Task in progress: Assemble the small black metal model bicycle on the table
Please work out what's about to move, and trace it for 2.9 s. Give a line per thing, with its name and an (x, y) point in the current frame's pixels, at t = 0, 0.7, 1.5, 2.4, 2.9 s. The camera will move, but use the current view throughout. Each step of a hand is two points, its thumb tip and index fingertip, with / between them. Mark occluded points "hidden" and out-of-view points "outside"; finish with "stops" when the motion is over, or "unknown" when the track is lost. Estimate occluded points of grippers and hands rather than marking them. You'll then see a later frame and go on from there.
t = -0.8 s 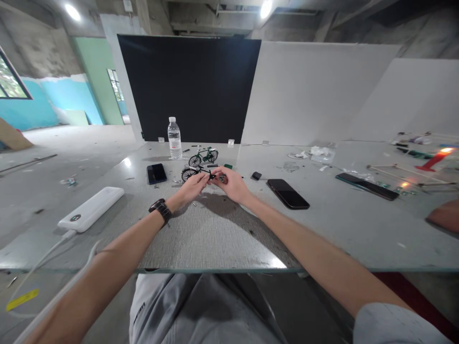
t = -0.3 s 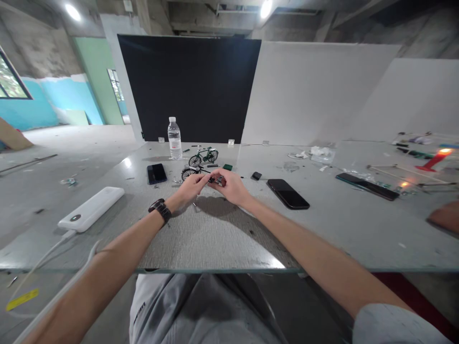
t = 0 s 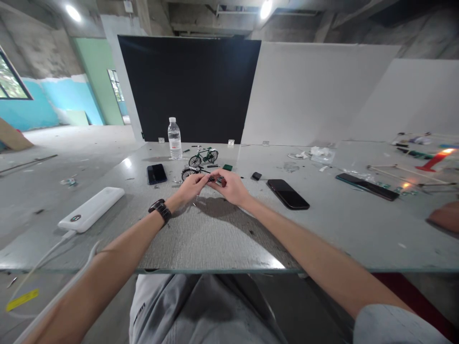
small black bicycle part: (214, 179) (214, 180) (215, 187) stops
right hand: (206, 182)/(209, 179) (206, 183)/(208, 181) (209, 194)/(210, 193) stops

